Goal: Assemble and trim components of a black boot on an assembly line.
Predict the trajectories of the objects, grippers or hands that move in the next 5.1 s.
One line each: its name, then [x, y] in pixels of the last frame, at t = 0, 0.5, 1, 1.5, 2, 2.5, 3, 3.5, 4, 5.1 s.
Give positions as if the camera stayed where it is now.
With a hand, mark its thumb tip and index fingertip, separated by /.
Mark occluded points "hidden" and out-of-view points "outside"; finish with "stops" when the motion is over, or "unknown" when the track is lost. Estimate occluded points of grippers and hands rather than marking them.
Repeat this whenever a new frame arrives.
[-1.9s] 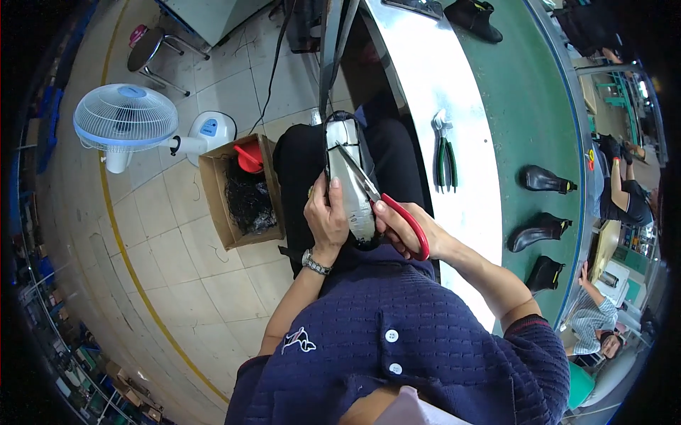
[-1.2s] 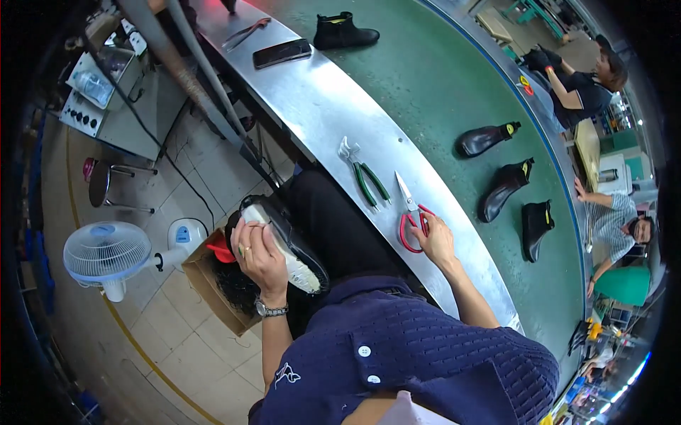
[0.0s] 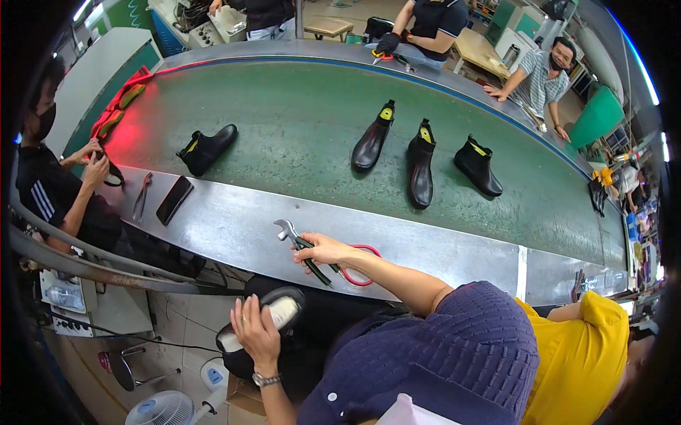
green-handled lasting pliers: [302, 251] [297, 255] [277, 261] [258, 271] [251, 287] [247, 285] [224, 277] [233, 276] [223, 279] [224, 315]
black ankle boot: [264, 321] [227, 292] [234, 290] [236, 276] [248, 293] [254, 289] [250, 292] stops
left hand: [265, 311]/[253, 298] [215, 283]/[213, 285] [218, 278]/[212, 271] [209, 264]/[214, 277] [264, 296]/[221, 287] [268, 297]/[235, 289] [258, 295]/[233, 288] [254, 296]/[235, 288] [254, 296]/[239, 289] [253, 311]/[230, 305]
right hand: [294, 253]/[294, 251] [287, 263]/[285, 259] [271, 271]/[267, 267] [266, 267]/[244, 249] [265, 285]/[245, 269] [277, 273]/[248, 264] [246, 267]/[221, 251] [254, 269]/[230, 252] [252, 274]/[223, 261] [254, 290]/[217, 282]

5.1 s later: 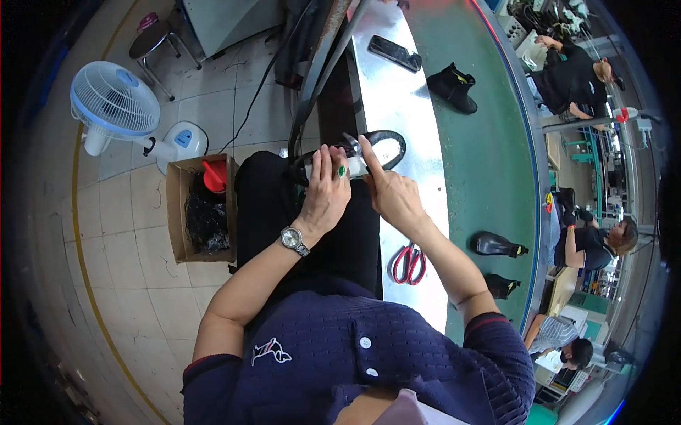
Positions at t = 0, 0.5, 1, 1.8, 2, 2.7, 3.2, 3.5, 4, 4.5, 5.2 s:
green-handled lasting pliers: [360, 156] [364, 143] [347, 153] [391, 164] [364, 224] [313, 218] [322, 221] [286, 172] [309, 163] [304, 180] [305, 189]
black ankle boot: [351, 161] [348, 159] [342, 158] [343, 187] [309, 208] [309, 208] [310, 209] [306, 219] [301, 213] stops
left hand: [338, 176]/[338, 150] [340, 177]/[341, 154] [319, 176]/[317, 152] [312, 201]/[317, 148] [314, 232]/[281, 186] [291, 223]/[286, 212] [295, 191]/[308, 178] [301, 195]/[308, 179] [297, 193]/[303, 174] [300, 200]/[301, 178] [279, 206]/[308, 204]
right hand: [371, 175]/[371, 133] [364, 174]/[370, 130] [351, 178]/[353, 132] [386, 182]/[394, 149] [356, 236]/[354, 203] [333, 236]/[308, 205] [336, 234]/[312, 204] [308, 192]/[276, 157] [321, 177]/[297, 146] [316, 193]/[291, 160] [317, 204]/[291, 173]

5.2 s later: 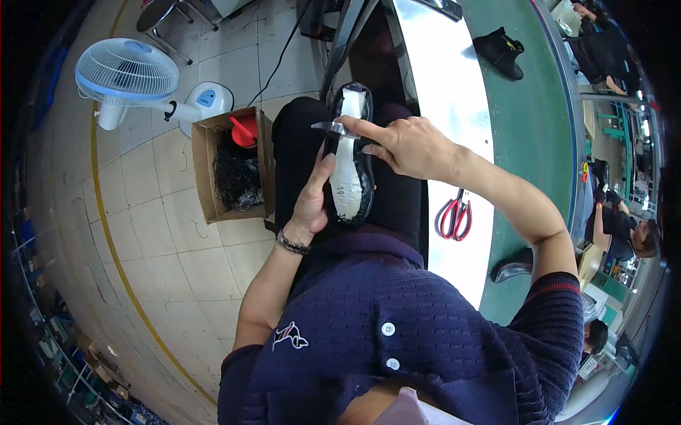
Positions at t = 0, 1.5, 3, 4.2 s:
green-handled lasting pliers: [353, 134] [352, 115] [411, 235] [413, 234]
black ankle boot: [350, 157] [350, 160] [364, 198] [367, 198]
left hand: [324, 154]/[353, 151] [347, 149]/[344, 125] [375, 173]/[369, 178] [368, 174]/[365, 174]
right hand: [367, 151]/[337, 117] [363, 132]/[337, 97] [390, 230]/[417, 256] [397, 223]/[405, 250]

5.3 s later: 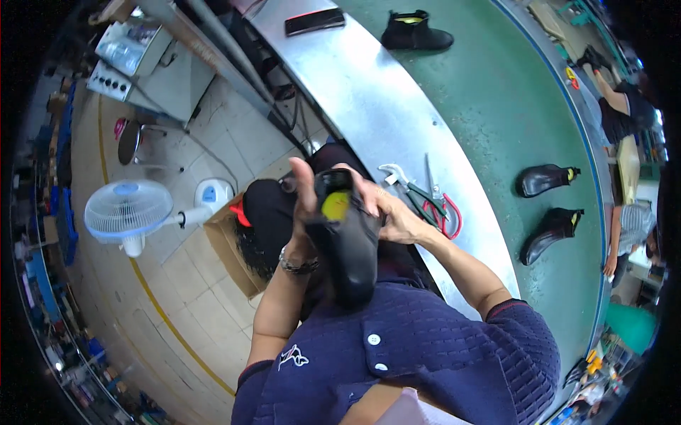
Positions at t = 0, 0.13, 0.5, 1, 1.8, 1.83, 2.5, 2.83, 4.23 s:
green-handled lasting pliers: [413, 191] [413, 191] [413, 191] [413, 191] [413, 191] [413, 191] [399, 183] [404, 185] [301, 188]
black ankle boot: [343, 236] [332, 198] [482, 128] [509, 133] stops
black ankle boot: [414, 33] [414, 33] [414, 33] [414, 33] [399, 102] [391, 118] [273, 216] [282, 238] [301, 218]
thin black strip: hidden hidden hidden hidden hidden hidden hidden [263, 224] [296, 203]
left hand: [283, 162]/[360, 184] [285, 148]/[343, 139] [353, 197]/[365, 192] [366, 210]/[367, 200] [372, 204]/[349, 152] [375, 210]/[346, 143] [291, 250]/[270, 218] [270, 223]/[281, 216] [276, 180]/[276, 167]
right hand: [363, 238]/[352, 197] [371, 245]/[363, 207] [473, 148]/[473, 158] [455, 95]/[466, 85] [420, 38]/[424, 54] [407, 50]/[411, 68] [401, 194]/[404, 172] [404, 191]/[406, 172] [314, 208]/[302, 168]

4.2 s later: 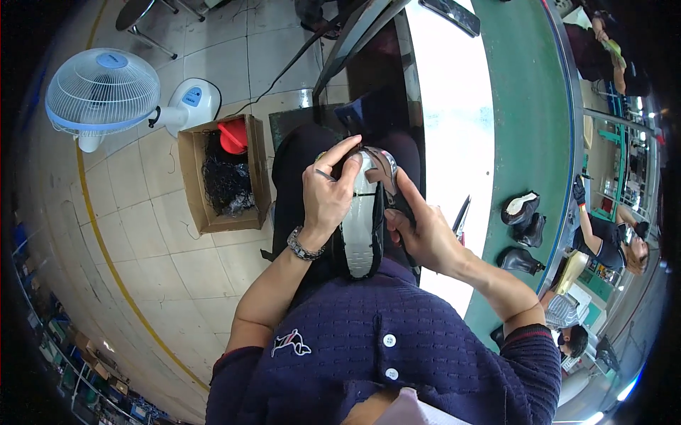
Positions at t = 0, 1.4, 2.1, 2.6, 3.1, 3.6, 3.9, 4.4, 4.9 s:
red-handled scissors: [461, 220] [461, 220] [461, 220] [461, 220] [450, 237] [457, 253] [405, 275] [413, 261] [466, 235]
green-handled lasting pliers: [393, 193] [381, 172] [364, 158] [432, 162] [443, 182] stops
black ankle boot: [361, 212] [364, 212] [359, 214] [355, 210] [354, 213] [357, 213] [358, 213] [362, 217] [337, 212]
thin black strip: [364, 194] [360, 195] [358, 191] [354, 187] [352, 186] [349, 184] [355, 188] [342, 195] [236, 276]
left hand: [354, 158]/[356, 139] [355, 158]/[353, 139] [337, 167]/[337, 159] [333, 162]/[335, 152] [329, 185]/[315, 152] [337, 186]/[335, 182] [340, 191]/[338, 184] [336, 192]/[336, 186] [221, 270]/[214, 257]
right hand: [391, 217]/[395, 167] [392, 198]/[390, 144] [392, 179]/[364, 131] [420, 187]/[425, 143] [447, 225]/[462, 215] [446, 265]/[438, 246] [414, 277]/[380, 282] [390, 261]/[394, 269] [454, 237]/[466, 236]

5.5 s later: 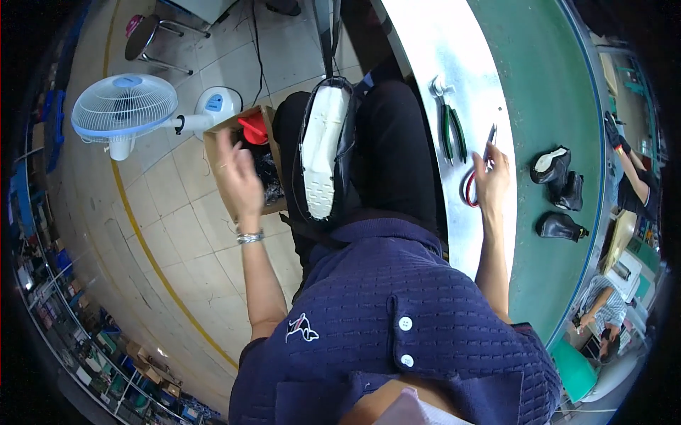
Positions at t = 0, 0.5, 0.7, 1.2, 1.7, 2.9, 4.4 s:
green-handled lasting pliers: [449, 120] [458, 120] [476, 142] [445, 94] [439, 99] [448, 62] [396, 73]
black ankle boot: [325, 152] [405, 98] [386, 83] [382, 73] [390, 89] [385, 85] [385, 81]
left hand: [242, 152]/[225, 137] [413, 109]/[408, 72] [402, 71]/[397, 53] [386, 32]/[368, 40] [397, 111]/[391, 63] [400, 103]/[397, 68] [378, 106]/[374, 74]
right hand: [476, 155]/[489, 145] [454, 126]/[457, 117] [469, 135]/[463, 132] [441, 102]/[431, 70] [433, 117]/[428, 83] [431, 79]/[429, 45] [416, 99]/[401, 49]

